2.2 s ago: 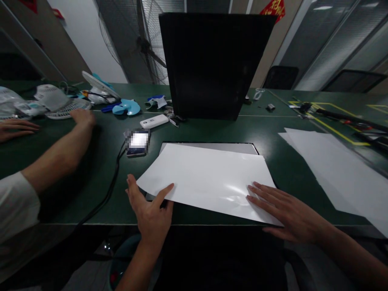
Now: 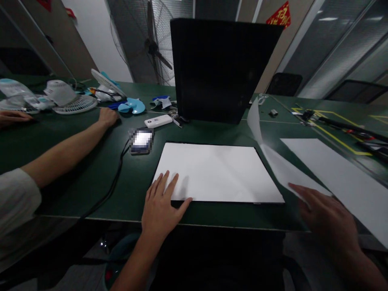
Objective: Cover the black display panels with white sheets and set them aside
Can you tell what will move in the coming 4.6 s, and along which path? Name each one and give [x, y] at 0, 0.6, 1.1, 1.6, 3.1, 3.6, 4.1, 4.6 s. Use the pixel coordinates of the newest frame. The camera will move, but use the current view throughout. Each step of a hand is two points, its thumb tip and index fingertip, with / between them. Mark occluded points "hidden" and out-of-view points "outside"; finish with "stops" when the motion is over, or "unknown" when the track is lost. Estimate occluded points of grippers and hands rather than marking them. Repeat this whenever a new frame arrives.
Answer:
translucent white sheet: [279, 162] [218, 172] [216, 173] [217, 173] [213, 172] [213, 172] [213, 172] hidden
translucent white sheet: [343, 176] [343, 176] [343, 176] [343, 176] hidden [317, 171] [243, 161] [218, 172]
left hand: [186, 196]/[178, 175] [185, 193]/[182, 178] [183, 192]/[180, 185] [182, 192]/[178, 181] [187, 198]/[178, 183] [187, 198]/[178, 183] [188, 197]/[176, 178] [188, 194]/[155, 169]
right hand: [300, 200]/[290, 185] [278, 204]/[257, 196] [269, 202]/[262, 189] [259, 206]/[260, 188] unknown

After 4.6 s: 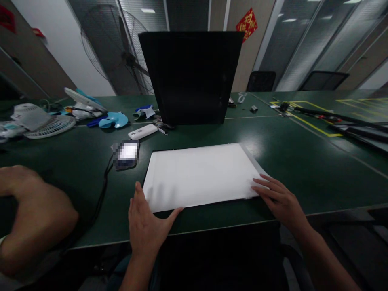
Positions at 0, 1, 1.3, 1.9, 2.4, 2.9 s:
left hand: [177, 203]/[138, 183] [176, 203]/[160, 188] stops
right hand: [260, 193]/[251, 189] [253, 196]/[249, 181] [252, 198]/[249, 181] [257, 188]/[258, 175] [269, 175]/[268, 168] [268, 190]/[264, 175]

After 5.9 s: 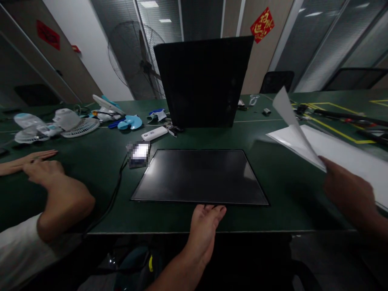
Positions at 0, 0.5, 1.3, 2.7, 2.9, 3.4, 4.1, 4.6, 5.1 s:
black display panel: [200, 175] [220, 175] stops
translucent white sheet: [339, 155] [339, 155] [339, 155] [339, 155] [346, 165] [332, 164] [287, 156] [218, 176] [218, 174]
translucent white sheet: [278, 163] [222, 175] [219, 176] [221, 175] [221, 175] [221, 175] [221, 175] hidden hidden
left hand: [222, 205]/[213, 203] [180, 201]/[181, 197] [168, 203]/[162, 188] [176, 204]/[169, 190] [180, 204]/[169, 188] [183, 203]/[169, 189] [182, 203]/[169, 189] [179, 203]/[163, 181] [180, 203]/[169, 188]

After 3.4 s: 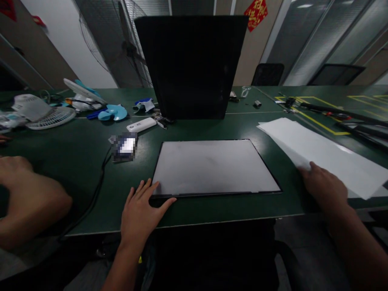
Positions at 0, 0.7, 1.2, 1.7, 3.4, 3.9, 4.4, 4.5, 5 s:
glossy white sheet: [327, 158] [327, 158] [327, 158] [327, 158] [319, 151] [318, 155] [314, 155] [311, 155] [280, 144]
translucent white sheet: [318, 154] [279, 147] [209, 169] stops
left hand: [173, 197]/[159, 183] [172, 197]/[158, 184] [169, 197]/[151, 176] [170, 198]/[158, 183] [171, 197]/[159, 189] stops
right hand: [301, 167]/[311, 165] [301, 179]/[308, 169] [252, 193]/[242, 183] [253, 195]/[240, 187] [314, 167]/[332, 165] [320, 173]/[317, 171] [307, 173]/[316, 169] [308, 172]/[318, 170] [308, 181]/[309, 172]

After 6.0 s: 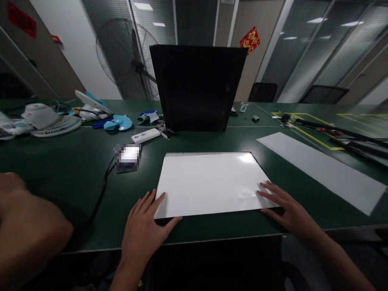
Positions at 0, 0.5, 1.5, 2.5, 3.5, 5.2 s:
translucent white sheet: [318, 167] [318, 167] [317, 167] [229, 179] [219, 181] [219, 182]
left hand: [176, 214]/[163, 193] [173, 209]/[164, 190] [172, 209]/[165, 192] [171, 207]/[160, 190] [174, 211]/[169, 196] [173, 210]/[164, 192]
right hand: [264, 209]/[257, 193] [264, 207]/[257, 192] [307, 180]/[313, 176] [264, 203]/[255, 198] [259, 208]/[251, 202] [288, 189]/[286, 183]

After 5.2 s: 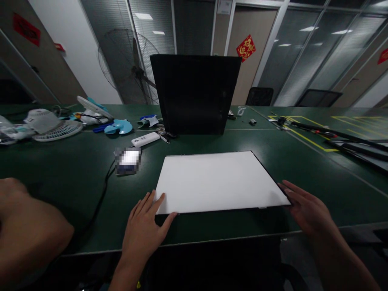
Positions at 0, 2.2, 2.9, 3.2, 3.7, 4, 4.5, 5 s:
black display panel: [216, 183] [281, 187] [239, 180] [211, 175] [217, 167] stops
translucent white sheet: [216, 182] [308, 176] [310, 170] [310, 168] [243, 169] [220, 171] [212, 167] [209, 159]
left hand: [172, 211]/[163, 194] [280, 187]/[278, 182] [231, 191]/[228, 188] [229, 194]/[223, 192] [238, 197]/[244, 193] [183, 169]/[181, 157] [174, 169]/[171, 157] [174, 166]/[169, 155]
right hand: [283, 190]/[281, 183] [295, 189]/[288, 179] unknown

